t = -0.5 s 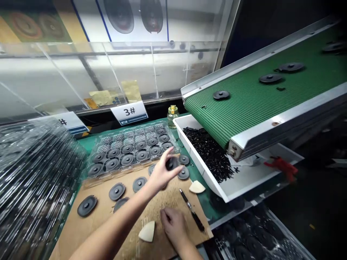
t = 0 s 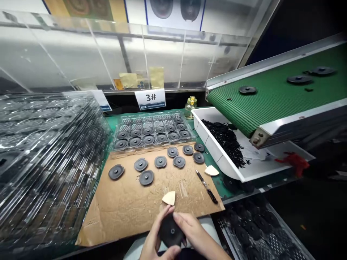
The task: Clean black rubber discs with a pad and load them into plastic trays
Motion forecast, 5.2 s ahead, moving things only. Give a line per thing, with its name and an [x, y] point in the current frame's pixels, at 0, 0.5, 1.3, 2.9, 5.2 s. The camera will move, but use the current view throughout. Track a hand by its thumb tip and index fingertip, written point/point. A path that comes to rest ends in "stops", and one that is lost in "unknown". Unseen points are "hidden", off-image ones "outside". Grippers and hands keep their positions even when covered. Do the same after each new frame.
black rubber disc: [172, 231] [146, 241] [137, 216] hidden [158, 241]
cream triangular pad: [170, 198] [170, 198] [162, 204] hidden hidden
left hand: [175, 243]/[169, 210] [126, 257]/[147, 218] [122, 218]/[134, 202] unknown
right hand: [172, 213]/[169, 232] [151, 217]/[146, 246] [162, 200]/[160, 198] [164, 204]/[154, 210] [159, 212]/[147, 220]

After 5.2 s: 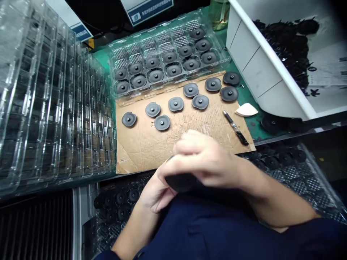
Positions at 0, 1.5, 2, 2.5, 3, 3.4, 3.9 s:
black rubber disc: [180, 178] [168, 177] [147, 167] [151, 179] [158, 180] [159, 177] [170, 172]
cream triangular pad: hidden hidden [186, 158] [139, 171] [147, 175] [162, 167] [179, 159]
left hand: [182, 171]/[184, 154] [163, 169]/[171, 150] [135, 171]/[146, 151] [150, 178]/[159, 158] [157, 180]/[163, 157] [144, 179]/[160, 159] [163, 170]/[170, 152]
right hand: [179, 164]/[165, 169] [168, 157]/[150, 158] [187, 156]/[183, 151] [143, 176]/[135, 170] [158, 175]/[147, 177] [190, 169]/[183, 167] [186, 163]/[167, 163]

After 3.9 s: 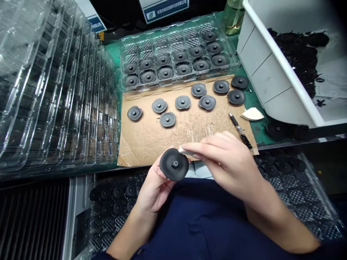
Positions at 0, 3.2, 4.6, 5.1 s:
black rubber disc: [175, 165] [163, 162] hidden [173, 162]
cream triangular pad: [185, 151] [184, 146] [167, 163] [195, 138]
left hand: [168, 161]/[174, 146] [148, 162]/[160, 146] unknown
right hand: [193, 155]/[174, 154] [185, 144]/[178, 141] [175, 153]/[157, 157] [200, 142]/[192, 147]

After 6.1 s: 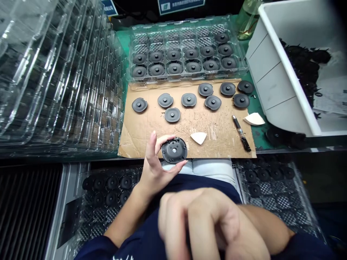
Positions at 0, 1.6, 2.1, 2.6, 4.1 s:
black rubber disc: [174, 150] [205, 31] [204, 35] stops
black rubber disc: hidden outside outside [287, 47] [164, 142]
left hand: [186, 160]/[155, 131] [210, 16]/[207, 12] outside [316, 50]/[311, 4] [153, 141]/[160, 132]

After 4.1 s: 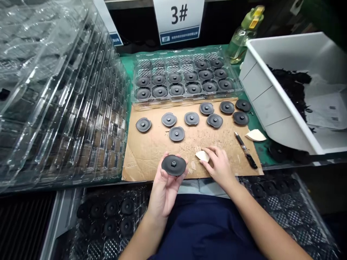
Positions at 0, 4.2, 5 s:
black rubber disc: [173, 165] hidden [201, 185]
cream triangular pad: [203, 156] [197, 208] [240, 169]
right hand: [202, 159]/[201, 151] [205, 200]/[186, 193] [232, 173]/[222, 164]

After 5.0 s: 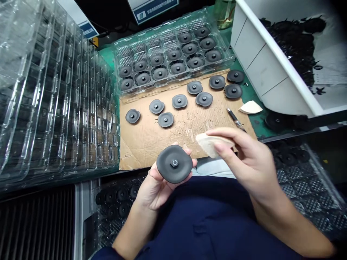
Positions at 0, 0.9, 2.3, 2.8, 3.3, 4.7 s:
black rubber disc: [174, 164] [166, 158] hidden hidden hidden [171, 159]
cream triangular pad: [213, 144] [208, 153] [136, 182] [166, 163] [162, 145] [165, 154]
left hand: [159, 171]/[179, 149] [154, 168]/[164, 142] [154, 197]/[166, 162] unknown
right hand: [205, 149]/[195, 141] [207, 149]/[200, 144] [150, 197]/[138, 184] [170, 168]/[159, 162] [170, 147]/[157, 148] [164, 153]/[156, 157]

